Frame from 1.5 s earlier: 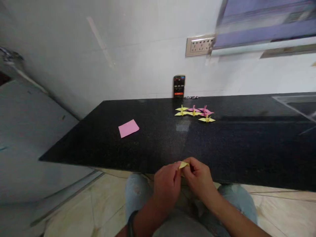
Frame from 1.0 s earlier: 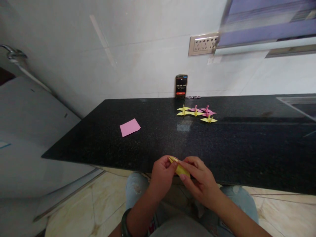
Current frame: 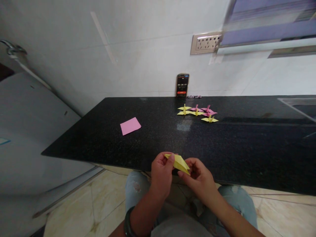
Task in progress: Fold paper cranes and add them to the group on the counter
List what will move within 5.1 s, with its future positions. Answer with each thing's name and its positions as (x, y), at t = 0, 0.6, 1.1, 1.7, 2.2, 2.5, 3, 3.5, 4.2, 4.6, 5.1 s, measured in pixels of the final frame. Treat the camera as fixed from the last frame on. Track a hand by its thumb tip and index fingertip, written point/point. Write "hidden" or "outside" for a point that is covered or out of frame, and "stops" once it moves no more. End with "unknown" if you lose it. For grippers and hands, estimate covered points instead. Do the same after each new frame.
partly folded yellow origami paper: (179, 163) (185, 165) (182, 166) (181, 165) (182, 167) (181, 165) (183, 168) (183, 168) (183, 172) (182, 169) (182, 172)
left hand: (173, 155)/(174, 156) (185, 166)/(187, 167) (182, 165)/(183, 166) (182, 165)/(183, 167) (183, 167)/(184, 171) (181, 165)/(184, 164) (183, 167)/(188, 174) (183, 168)/(186, 175) (181, 166)/(183, 175) (180, 166)/(182, 173) (181, 168)/(181, 176)
right hand: (181, 172)/(184, 164) (187, 164)/(184, 156) (185, 164)/(182, 162) (189, 160)/(186, 157) (189, 161)/(186, 163) (187, 161)/(184, 163) (189, 162)/(186, 162) (185, 166)/(183, 170) (186, 166)/(187, 166) (188, 165)/(188, 160) (185, 164)/(190, 171)

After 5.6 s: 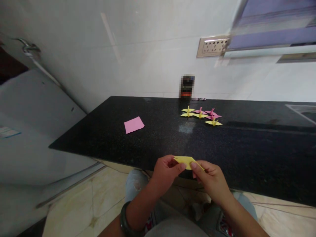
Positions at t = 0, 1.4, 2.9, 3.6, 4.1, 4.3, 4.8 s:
partly folded yellow origami paper: (187, 163) (185, 167) (179, 162) (181, 166) (190, 163) (191, 168) (188, 166)
left hand: (186, 164)/(185, 165) (183, 158)/(184, 171) (177, 154)/(181, 159) (183, 156)/(182, 161) (192, 175)/(193, 177) (187, 174)/(189, 173) (187, 175)/(189, 175)
right hand: (192, 164)/(194, 177) (179, 170)/(181, 179) (182, 171)/(183, 183) (193, 165)/(191, 172) (192, 165)/(191, 174) (194, 173)/(196, 186) (194, 175)/(190, 173)

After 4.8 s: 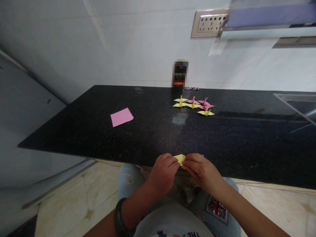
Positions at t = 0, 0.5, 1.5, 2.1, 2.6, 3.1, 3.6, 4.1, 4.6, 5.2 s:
left hand: (179, 168)/(181, 168) (178, 164)/(181, 165) (177, 160)/(179, 165) (177, 161)/(178, 165) (178, 172)/(182, 162) (180, 172)/(182, 163) (180, 174)/(182, 162) (182, 165)/(183, 159) (179, 158)/(183, 150) (174, 163)/(179, 161)
right hand: (185, 167)/(182, 166) (187, 165)/(183, 165) (187, 163)/(185, 165) (187, 161)/(186, 165) (187, 161)/(185, 165) (188, 175)/(181, 163) (196, 173)/(188, 164) (189, 182)/(186, 171) (195, 171)/(186, 162) (188, 165)/(182, 160)

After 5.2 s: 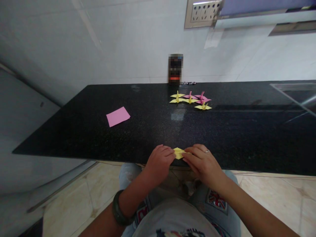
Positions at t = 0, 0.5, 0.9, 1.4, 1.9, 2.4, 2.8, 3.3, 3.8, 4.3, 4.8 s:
left hand: (172, 159)/(178, 157) (174, 158)/(179, 157) (175, 157)/(178, 158) (174, 154)/(175, 157) (174, 154)/(175, 156) (173, 154)/(174, 156) (172, 154)/(174, 157) (178, 166)/(177, 156) (181, 170)/(177, 156) (181, 173)/(178, 157) (169, 160)/(170, 150)
right hand: (187, 161)/(181, 156) (181, 158)/(179, 159) (182, 156)/(179, 157) (183, 155)/(182, 157) (183, 154)/(183, 157) (184, 160)/(179, 156) (182, 162)/(178, 156) (182, 162)/(178, 156) (181, 165)/(177, 156) (189, 151)/(186, 152) (182, 154)/(181, 154)

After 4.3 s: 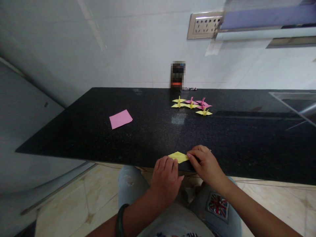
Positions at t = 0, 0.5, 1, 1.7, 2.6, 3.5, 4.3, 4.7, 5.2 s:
left hand: (181, 177)/(179, 161) (170, 164)/(171, 153) (174, 161)/(178, 162) (175, 166)/(178, 163) (176, 172)/(179, 166) (174, 163)/(176, 167) stops
right hand: (190, 156)/(187, 156) (183, 158)/(182, 158) (184, 160)/(181, 155) (182, 167)/(179, 166) (182, 168)/(179, 167) (182, 163)/(180, 165) stops

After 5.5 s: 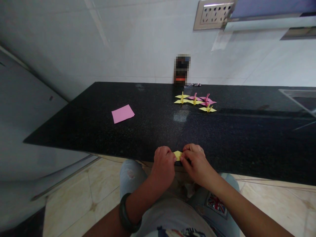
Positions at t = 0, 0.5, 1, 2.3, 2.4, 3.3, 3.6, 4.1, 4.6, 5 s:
left hand: (174, 158)/(176, 161) (173, 158)/(176, 161) (173, 159)/(176, 161) (180, 164)/(179, 158) (179, 160)/(179, 157) (175, 159)/(177, 157) (175, 157)/(176, 159) stops
right hand: (183, 157)/(183, 161) (184, 159)/(183, 161) (184, 168)/(178, 161) (189, 172)/(185, 163) (184, 177)/(180, 169) (181, 158)/(179, 158) (181, 159)/(179, 158) (182, 156)/(179, 158) stops

